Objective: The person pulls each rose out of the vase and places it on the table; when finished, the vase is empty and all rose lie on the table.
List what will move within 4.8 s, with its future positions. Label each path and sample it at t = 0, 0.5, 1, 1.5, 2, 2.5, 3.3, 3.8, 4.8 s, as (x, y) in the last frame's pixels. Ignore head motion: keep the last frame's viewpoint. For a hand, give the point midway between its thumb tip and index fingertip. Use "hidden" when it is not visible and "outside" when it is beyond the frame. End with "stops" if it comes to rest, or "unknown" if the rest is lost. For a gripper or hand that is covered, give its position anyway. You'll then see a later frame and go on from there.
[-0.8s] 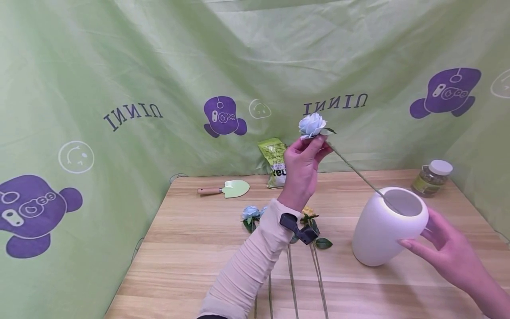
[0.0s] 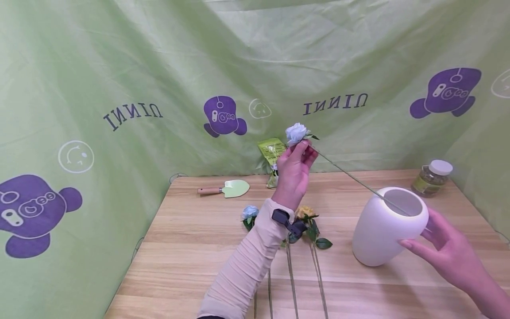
light blue rose: (320, 154) (320, 156) (313, 163) (291, 180) (262, 201) (242, 223) (235, 235) (237, 238) (239, 239)
left hand: (307, 140) (307, 143) (301, 147) (281, 164) (257, 184) (241, 204) (232, 220) (235, 222) (238, 227)

